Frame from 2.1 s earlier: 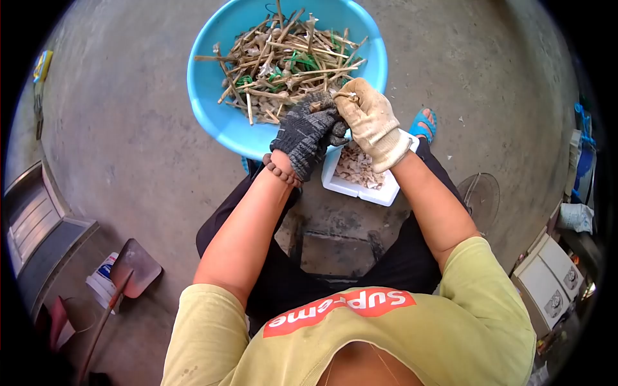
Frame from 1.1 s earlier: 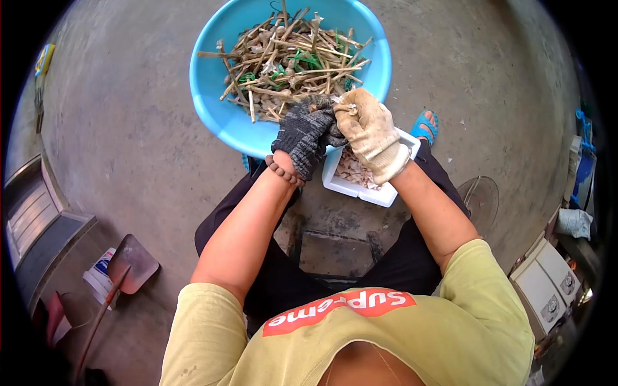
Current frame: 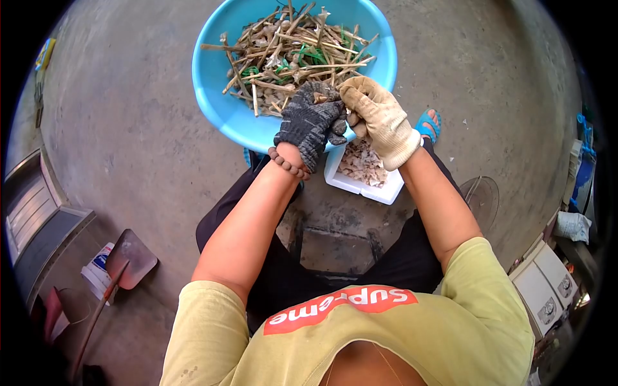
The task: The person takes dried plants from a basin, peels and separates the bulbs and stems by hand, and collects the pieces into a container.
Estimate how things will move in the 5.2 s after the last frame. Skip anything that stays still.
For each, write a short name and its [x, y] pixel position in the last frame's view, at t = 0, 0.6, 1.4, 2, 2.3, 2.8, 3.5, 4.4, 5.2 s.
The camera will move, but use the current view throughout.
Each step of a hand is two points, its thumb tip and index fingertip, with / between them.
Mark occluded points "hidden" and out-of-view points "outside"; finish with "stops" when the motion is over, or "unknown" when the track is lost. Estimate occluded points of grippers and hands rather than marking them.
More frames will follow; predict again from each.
small garlic clove cluster: [328, 96] [326, 94] [342, 96] [334, 97] [338, 94] [330, 95] [333, 94] [328, 108] [361, 143]
left hand: [336, 114]/[336, 104] [342, 103]/[339, 92] [352, 104]/[345, 103] [325, 121]/[338, 109] [341, 118]/[342, 105] [339, 114]/[336, 99] [347, 106]/[340, 108] [344, 124]/[333, 106] [375, 167]/[367, 150]
right hand: [345, 93]/[342, 95] [372, 74]/[368, 69] [351, 91]/[350, 93] [341, 96]/[341, 97] [349, 90]/[343, 90] [333, 98]/[336, 96] [343, 98]/[337, 96] [329, 108]/[330, 109] [361, 150]/[362, 133]

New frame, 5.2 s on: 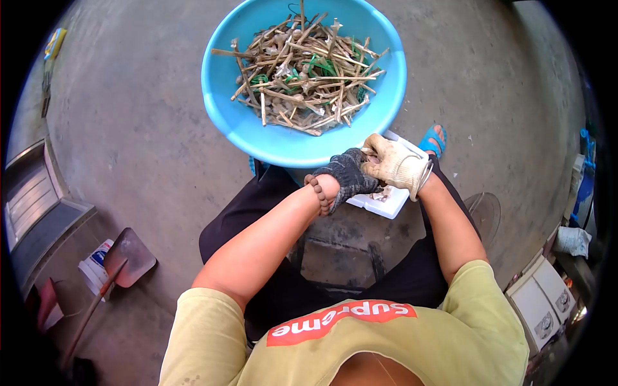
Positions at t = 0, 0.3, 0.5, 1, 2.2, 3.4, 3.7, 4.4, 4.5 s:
small garlic clove cluster: [368, 159] [377, 174] hidden hidden hidden hidden hidden hidden hidden
bunch of garlic bulbs with dried stalks: hidden hidden hidden hidden hidden [291, 27] [277, 45] outside [308, 39]
left hand: [381, 183]/[374, 166] [381, 190]/[375, 171] [358, 164]/[352, 134] [348, 192]/[347, 180] [350, 199]/[354, 180] [295, 82]/[276, 70] [290, 93]/[265, 70] [240, 83]/[242, 77] [266, 78]/[259, 69]
right hand: [368, 166]/[370, 149] [387, 182]/[381, 171] [382, 164]/[376, 144] [325, 107]/[323, 88] [309, 96]/[317, 89] [270, 52]/[271, 38] [248, 77]/[242, 61] outside [293, 51]/[293, 44]

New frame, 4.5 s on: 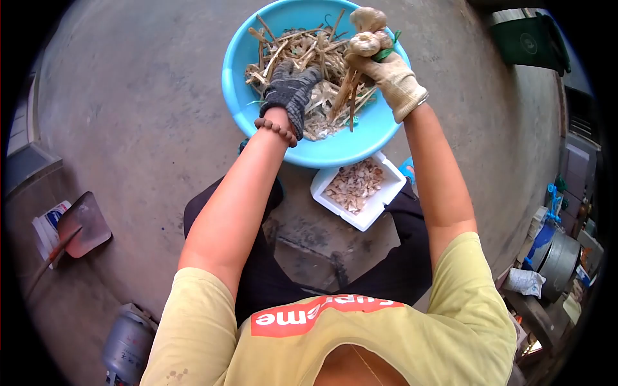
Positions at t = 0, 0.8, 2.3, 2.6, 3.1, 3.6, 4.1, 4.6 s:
bunch of garlic bulbs with dried stalks: [363, 53] [276, 82] [281, 82] [308, 86] [303, 87] [260, 83] [274, 87] [236, 73]
single white garlic bulb with stalk: hidden hidden [367, 97] [378, 109] [363, 122] [301, 101] [307, 122] [278, 98]
green plastic twine with dry husks: hidden [329, 110] [359, 80] [370, 81] [379, 117] [338, 107] [333, 108] [368, 104]
left hand: [312, 71]/[302, 61] [292, 75]/[286, 76] [299, 74]/[300, 78] [328, 86]/[328, 87] [331, 90]/[331, 87] [284, 77]/[281, 73] [301, 89]/[297, 81] [265, 66]/[258, 66]
right hand: [350, 57]/[347, 52] [334, 119]/[334, 116] [371, 78]/[365, 85] [389, 88]/[370, 90] [388, 133]/[369, 117] [374, 110]/[359, 105] [350, 117]/[342, 106] [356, 117]/[357, 106]

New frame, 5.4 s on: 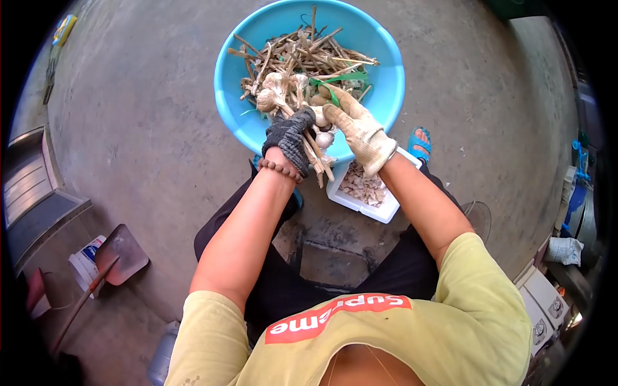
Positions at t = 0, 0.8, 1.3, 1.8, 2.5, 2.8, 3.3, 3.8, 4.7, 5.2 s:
bunch of garlic bulbs with dried stalks: [284, 108] [282, 87] [272, 89] [303, 86] [350, 102] [360, 107] [355, 99] [350, 97] [230, 96] [233, 98]
single white garlic bulb with stalk: [324, 139] [321, 111] [312, 108] [331, 120] [378, 148] [383, 145] [382, 130] [379, 135] [272, 105] [274, 112]
green plastic twine with dry husks: [333, 87] [336, 92] [319, 93] stops
left hand: [313, 111]/[311, 110] [312, 106]/[296, 95] [306, 102]/[297, 97] [332, 109]/[315, 100] [371, 125]/[372, 111] [385, 138]/[363, 111] [381, 120]/[362, 107] [372, 121]/[356, 106] [255, 85]/[250, 82] [256, 93]/[257, 93]
right hand: [328, 107]/[325, 90] [333, 108]/[339, 73] [341, 103]/[351, 65] [333, 122]/[334, 120] [383, 118]/[382, 119] [386, 120]/[387, 128] [387, 119]/[382, 109] [383, 114]/[382, 114] [334, 131]/[333, 131] [319, 126]/[320, 125]

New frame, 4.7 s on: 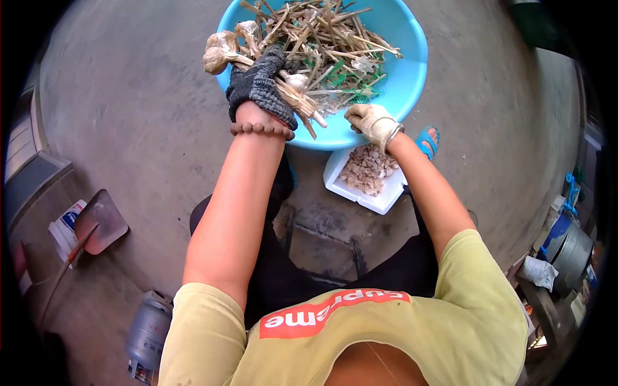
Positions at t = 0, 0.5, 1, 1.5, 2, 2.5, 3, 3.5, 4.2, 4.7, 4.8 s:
bunch of garlic bulbs with dried stalks: [246, 63] [248, 66] [247, 66] [251, 67] [251, 68] [258, 66] [257, 69] [254, 69] [250, 69] [246, 65] [253, 62]
single white garlic bulb with stalk: [296, 82] [297, 91] [297, 91] [299, 91] [300, 92] [308, 91] [306, 96] [302, 92] [296, 90] [297, 81] [307, 83]
left hand: [280, 55]/[273, 50] [279, 64]/[279, 64] [274, 64]/[275, 65] [283, 71]/[282, 68] [286, 73]/[284, 69] [288, 64]/[288, 64] [284, 69]/[286, 68] [280, 67]/[286, 68] [272, 64]/[279, 66] [276, 54]/[278, 55] [286, 51]/[289, 54]
right hand: [350, 119]/[349, 118] [330, 108]/[330, 106] [337, 89]/[336, 83] [335, 85]/[338, 79] [330, 104]/[331, 102] [346, 101]/[344, 99] [335, 81]/[336, 84] [330, 96]/[328, 93] [329, 97]/[331, 94] [367, 147]/[366, 143] [371, 160]/[370, 146]

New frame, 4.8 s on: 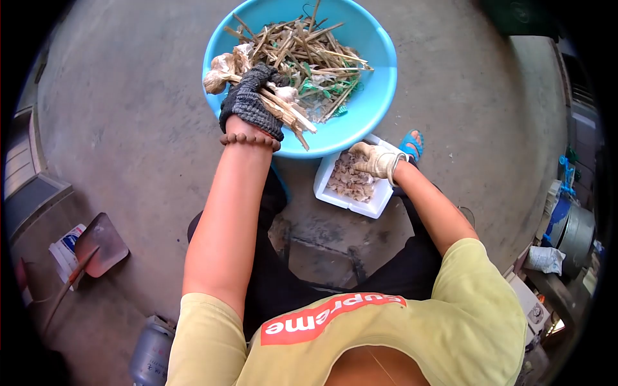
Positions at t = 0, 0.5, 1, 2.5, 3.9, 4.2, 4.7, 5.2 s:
bunch of garlic bulbs with dried stalks: [238, 79] [304, 44] [286, 47] [271, 62] [294, 70] [296, 71] [289, 73] [292, 68]
single white garlic bulb with stalk: [286, 95] [323, 114] [320, 98] [316, 80] [329, 99] [328, 98] [332, 93] [332, 96]
left hand: [265, 67]/[268, 69] [323, 63]/[338, 68] [298, 56]/[315, 52] [297, 62]/[308, 65] [325, 81]/[320, 83] [323, 88]/[312, 87] [316, 81]/[313, 79] [325, 78]/[317, 73]
right hand: [357, 165]/[355, 153] [384, 90]/[384, 78] [354, 48]/[353, 35] [343, 66]/[343, 64] [339, 90]/[338, 87] [328, 100]/[334, 96] [358, 80]/[347, 76] [325, 100]/[331, 93]

